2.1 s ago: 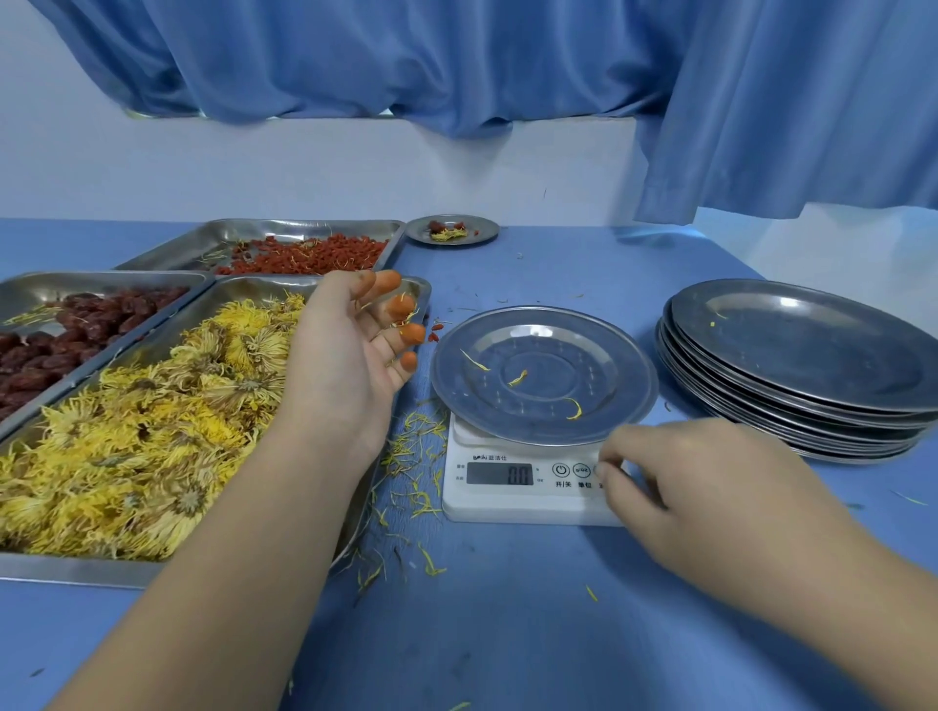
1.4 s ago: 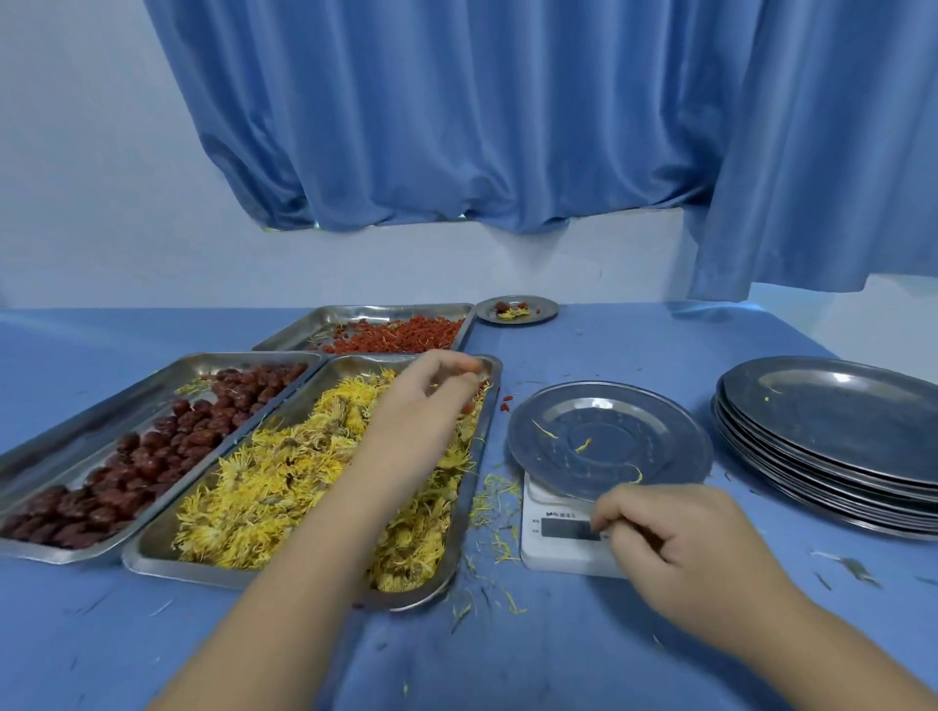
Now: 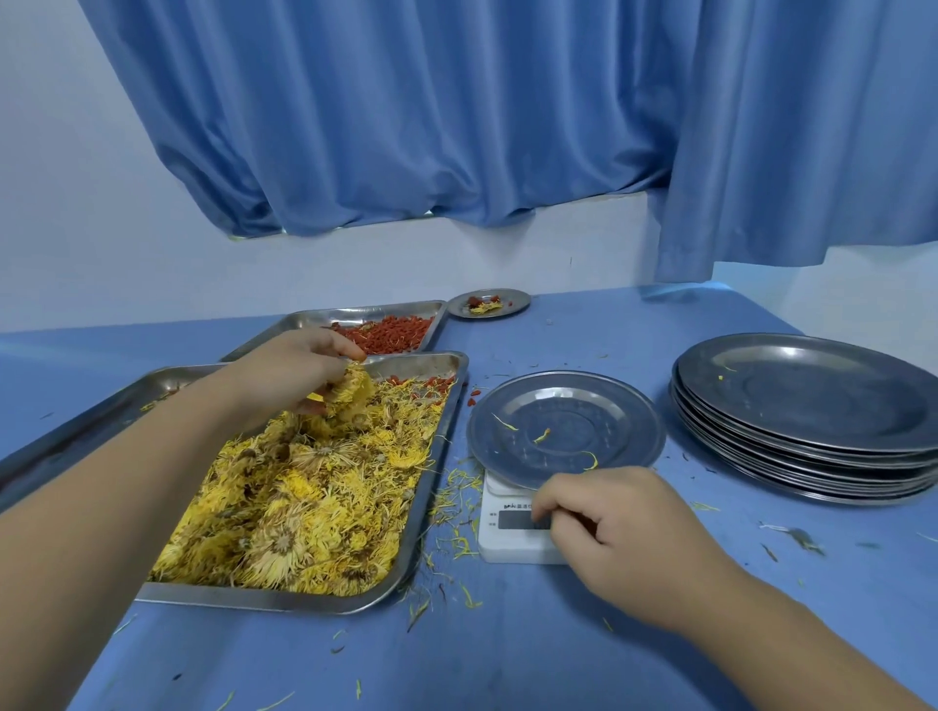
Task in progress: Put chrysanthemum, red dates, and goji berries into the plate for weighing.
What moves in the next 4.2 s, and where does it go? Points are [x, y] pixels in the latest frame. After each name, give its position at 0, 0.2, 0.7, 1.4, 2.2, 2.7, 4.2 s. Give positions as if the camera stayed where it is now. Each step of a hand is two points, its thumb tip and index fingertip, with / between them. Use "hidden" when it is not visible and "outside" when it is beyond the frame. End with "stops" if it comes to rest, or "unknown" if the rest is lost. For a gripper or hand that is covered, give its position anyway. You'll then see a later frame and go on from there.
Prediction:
pair of dried yellow chrysanthemums: [349, 384] [345, 387] [354, 409] [366, 371] [336, 362] [302, 367] [567, 401]
left hand: [339, 371]/[366, 358] [333, 371]/[370, 367] [381, 375]/[376, 381] [376, 378]/[394, 351] [353, 358]/[375, 326] [326, 361]/[338, 326] [553, 380]/[587, 369]
right hand: [565, 516]/[533, 527] [565, 516]/[534, 527] [568, 513]/[537, 524] [570, 505]/[540, 513] [338, 380]/[360, 392] [336, 433]/[339, 419] [636, 392]/[635, 412]

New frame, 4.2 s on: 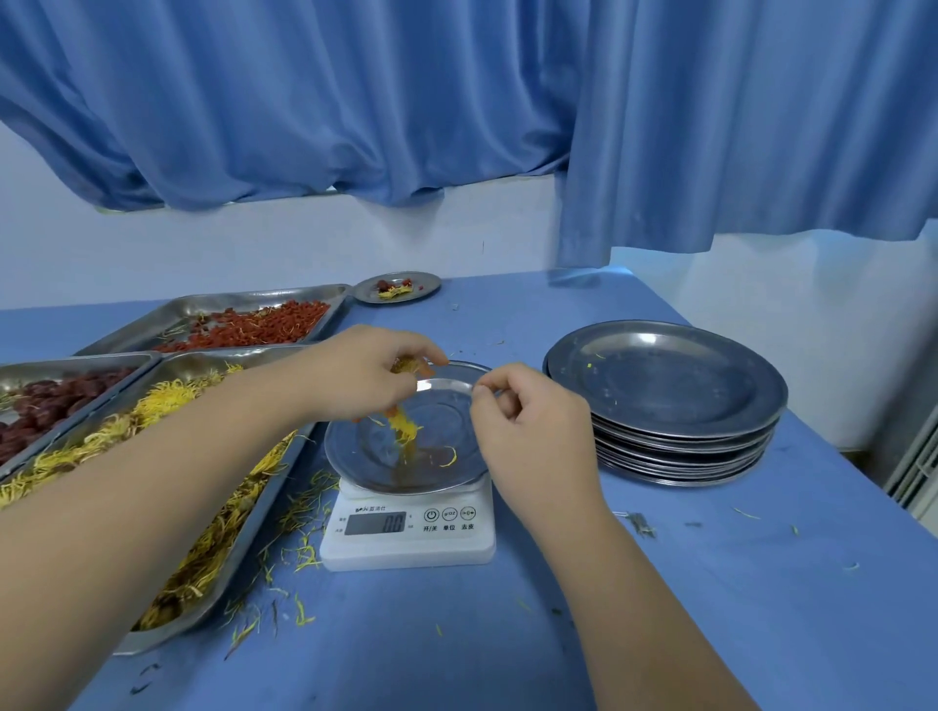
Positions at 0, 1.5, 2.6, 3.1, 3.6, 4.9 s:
pair of dried yellow chrysanthemums: [406, 399] [415, 430] stops
dried red date: hidden hidden [38, 396] [344, 380] [409, 417] [409, 417]
left hand: [413, 374]/[451, 360] [78, 352]/[97, 359] [37, 407]/[70, 400] [350, 383]/[367, 365] [359, 368]/[373, 360] [297, 335]/[293, 339]
right hand: [482, 387]/[479, 408] [222, 432]/[232, 415] [284, 414]/[276, 422] [432, 348]/[407, 347] [431, 339]/[408, 332] [398, 285]/[416, 313]

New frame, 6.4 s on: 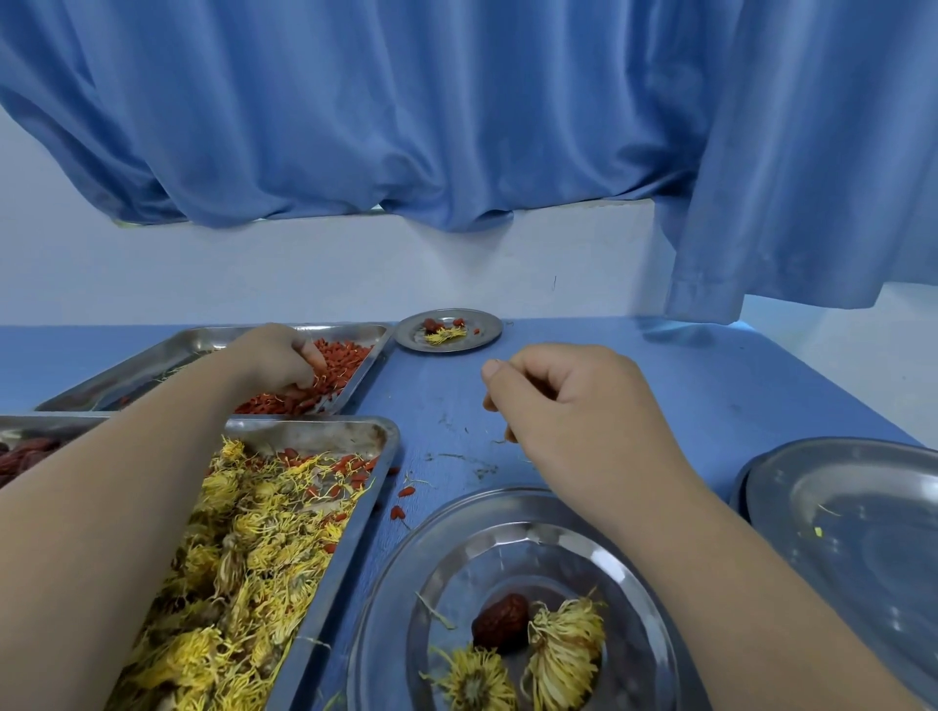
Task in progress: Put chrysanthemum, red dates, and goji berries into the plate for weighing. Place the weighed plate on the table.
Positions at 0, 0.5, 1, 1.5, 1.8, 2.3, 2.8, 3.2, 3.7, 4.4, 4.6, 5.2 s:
round steel plate: [525, 630] [525, 630] [525, 630] [525, 630] [525, 630] [525, 630] [525, 630] [535, 642] [537, 613] [470, 391] [461, 368] [435, 388]
pair of dried yellow chrysanthemums: [522, 667] [522, 667] [522, 667] [522, 667] [522, 667] [522, 667] [522, 667] [522, 667] [517, 641] [456, 402] [448, 379] [428, 394]
dried red date: [501, 622] [501, 622] [501, 622] [501, 622] [501, 622] [501, 622] [501, 622] [501, 622] [498, 589] [448, 383] [444, 361] [421, 382]
pinch of red goji berries: [303, 384] [415, 413] [514, 517] [538, 559] [538, 570] [538, 570] [538, 570] [538, 570] [523, 540] [473, 371] [473, 355] [450, 379]
left hand: [296, 382]/[316, 372] [404, 405]/[430, 384] [540, 505]/[556, 489] [529, 490]/[567, 505] [505, 503]/[561, 499] [536, 469]/[561, 456] [446, 533]/[487, 484] [355, 523]/[425, 472] [254, 492]/[322, 460] [127, 502]/[231, 446] [109, 505]/[216, 450] [98, 512]/[198, 447]
right hand: [491, 360]/[513, 401] [541, 280]/[556, 337] [591, 234]/[585, 303] [547, 297]/[561, 362] [617, 369]/[635, 447] outside outside outside [709, 693]/outside [545, 422]/[545, 414] [519, 403]/[512, 395] [461, 407]/[457, 395]

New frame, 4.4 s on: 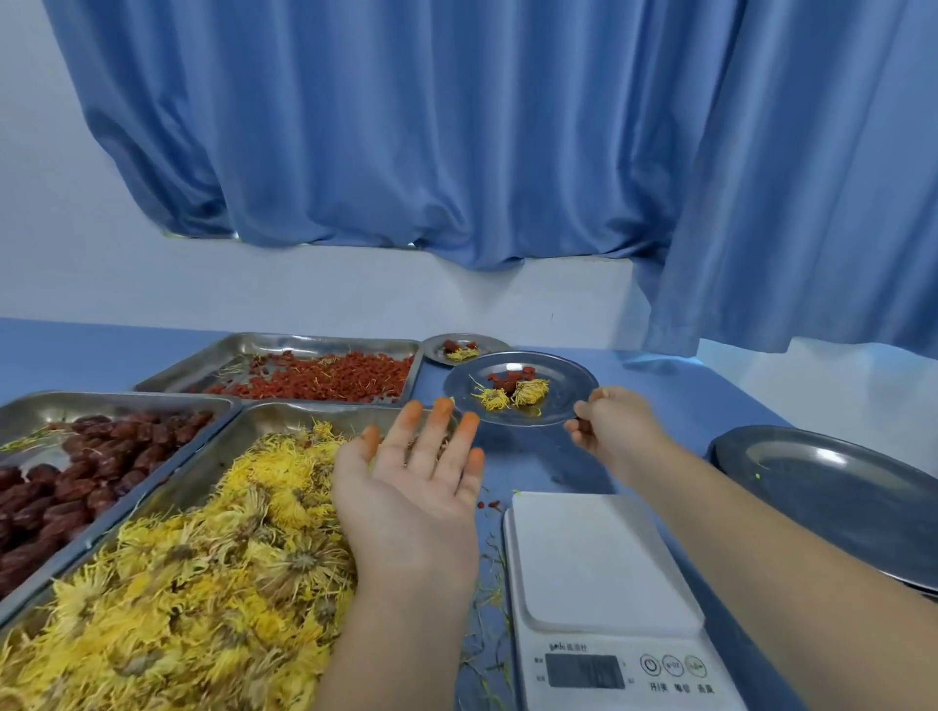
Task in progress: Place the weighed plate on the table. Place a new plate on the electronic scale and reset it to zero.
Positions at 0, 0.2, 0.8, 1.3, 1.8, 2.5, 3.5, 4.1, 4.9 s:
round steel plate: [520, 388] [504, 375] [472, 392] stops
round steel plate: [850, 501] [850, 501] [850, 501] [850, 501] [850, 501] [841, 498] [607, 535] [602, 527] [611, 527]
pair of dried yellow chrysanthemums: [511, 396] [495, 382] [466, 396] stops
dried red date: [503, 383] [490, 369] [459, 387] stops
pinch of red goji berries: [519, 375] [511, 366] [482, 387] stops
left hand: [379, 421]/[429, 395] [360, 425]/[415, 398] [350, 430]/[402, 396] [364, 427]/[412, 397] [513, 432]/[546, 421] [516, 445]/[545, 432] [442, 429]/[466, 413] [447, 428]/[472, 411] [454, 429]/[480, 418]
right hand: [580, 410]/[585, 402] [553, 400]/[551, 393] [501, 405]/[496, 396] [497, 419]/[491, 413] [734, 487]/[723, 479] [841, 547]/[828, 555] [720, 608]/[743, 641] [678, 630]/[682, 640] outside/[689, 660]

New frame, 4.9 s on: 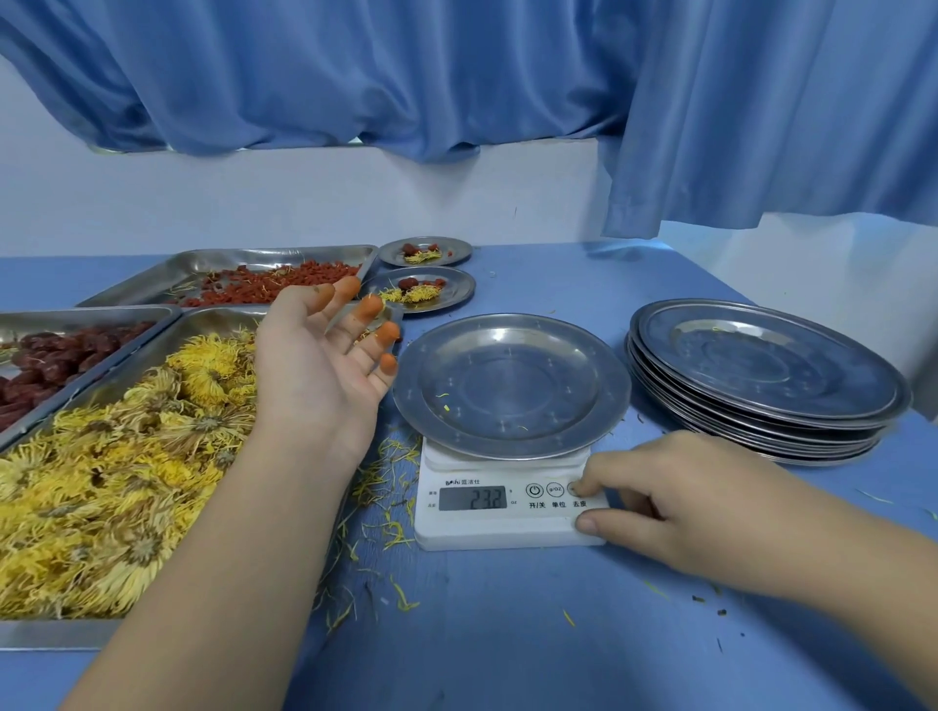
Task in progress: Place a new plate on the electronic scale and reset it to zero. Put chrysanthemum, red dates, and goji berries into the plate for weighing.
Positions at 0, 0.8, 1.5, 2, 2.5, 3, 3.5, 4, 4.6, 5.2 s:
dried yellow chrysanthemum: hidden hidden hidden hidden [206, 368] [288, 344] [255, 321] [520, 356] [502, 386] [502, 386]
left hand: [336, 292]/[366, 282] [352, 289]/[382, 281] [367, 277]/[397, 283] [206, 432]/[250, 392] [203, 367]/[221, 353] [297, 343]/[306, 344] [264, 322]/[271, 324] [521, 330]/[505, 299] [378, 312]/[388, 292] [23, 341]/[45, 344]
right hand: [575, 521]/[567, 484] [610, 462]/[616, 480] [546, 438]/[542, 448] [539, 447]/[539, 466] [544, 443]/[538, 461] [554, 432]/[548, 450] [541, 441]/[538, 462] [565, 420]/[556, 435] [463, 426]/[464, 454] [312, 438]/[321, 474]

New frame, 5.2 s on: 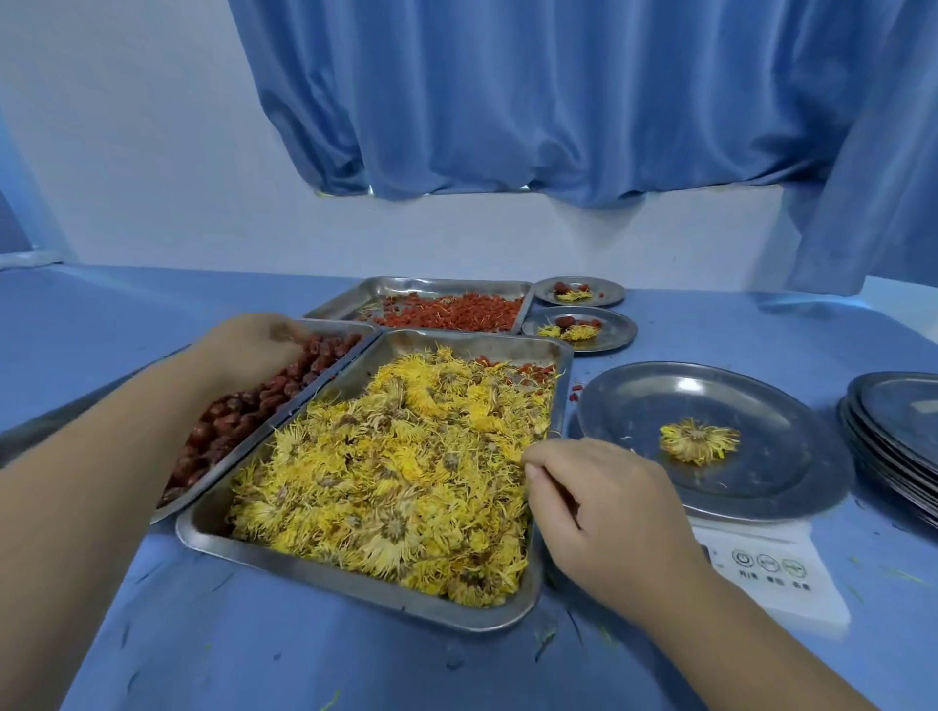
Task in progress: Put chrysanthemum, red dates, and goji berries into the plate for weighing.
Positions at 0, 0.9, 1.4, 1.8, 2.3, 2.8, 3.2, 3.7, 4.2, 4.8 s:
dried red date: hidden hidden [273, 382] [400, 324] [651, 388] [658, 425] stops
left hand: [299, 345]/[308, 348] [263, 407]/[277, 385] [277, 385]/[273, 376] [402, 330]/[414, 309] [652, 388]/[664, 373] [597, 350]/[601, 335] [462, 290]/[464, 281] [475, 320]/[466, 333] [482, 333]/[474, 340] [476, 337]/[472, 335]
right hand: [536, 462]/[537, 496] [544, 466]/[542, 491] [539, 465]/[536, 493] [646, 398]/[618, 420] [868, 366]/[837, 366] [766, 332]/[759, 344] [671, 276]/[664, 282] [660, 292]/[655, 299] [670, 298]/[671, 302] [671, 301]/[667, 304]

